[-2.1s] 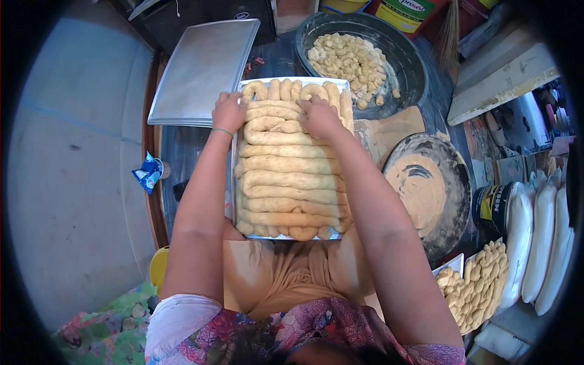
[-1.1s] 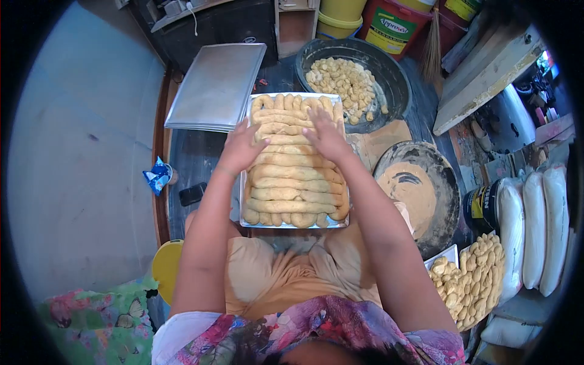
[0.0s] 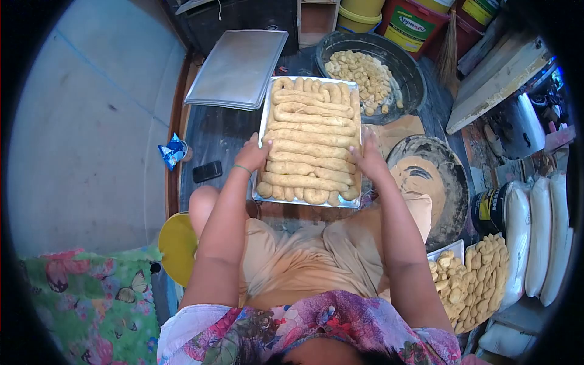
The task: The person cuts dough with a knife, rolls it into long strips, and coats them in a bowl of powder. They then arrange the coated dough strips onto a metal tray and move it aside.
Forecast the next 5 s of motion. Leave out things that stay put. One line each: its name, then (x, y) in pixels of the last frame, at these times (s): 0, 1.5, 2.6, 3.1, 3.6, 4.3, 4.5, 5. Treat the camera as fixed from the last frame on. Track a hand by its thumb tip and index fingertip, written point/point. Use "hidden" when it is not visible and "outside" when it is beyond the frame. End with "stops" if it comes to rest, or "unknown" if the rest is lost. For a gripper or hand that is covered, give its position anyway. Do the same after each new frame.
left hand: (271, 141)/(254, 134) (261, 135)/(261, 144) (269, 131)/(260, 143) (272, 132)/(260, 143) (271, 131)/(259, 142) (273, 130)/(259, 143) (273, 131)/(259, 144) (263, 127)/(266, 135)
right hand: (351, 149)/(367, 129) (352, 133)/(363, 134) (351, 128)/(360, 135) stops

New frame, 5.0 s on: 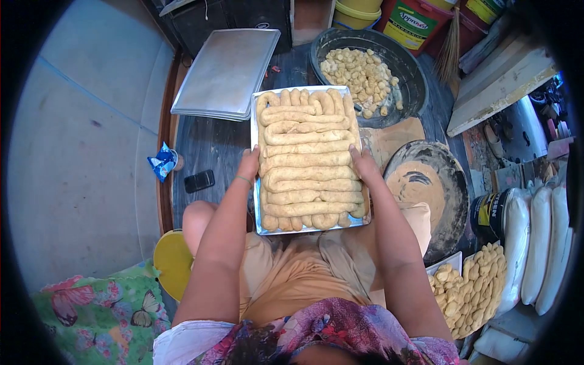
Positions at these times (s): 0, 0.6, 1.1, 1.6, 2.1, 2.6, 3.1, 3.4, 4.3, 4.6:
metal tray of dough strips: (308, 159) (309, 158) (308, 159) (308, 158) (304, 161) (277, 170) (278, 172) (277, 171) (266, 174) (256, 172)
left hand: (256, 144)/(260, 151) (255, 144)/(263, 150) (255, 143)/(264, 152) (254, 145)/(264, 152) (251, 153)/(261, 159) (220, 168)/(232, 172) (213, 162)/(238, 163) (214, 163)/(234, 164) (200, 164)/(211, 170) (193, 158)/(208, 161)
right hand: (351, 146)/(364, 148) (350, 147)/(361, 152) (350, 147)/(364, 149) (350, 146)/(364, 148) (346, 148)/(359, 141) (315, 153)/(332, 149) (321, 140)/(320, 146) (319, 135)/(311, 146) (308, 141)/(307, 149) (299, 149)/(302, 152)

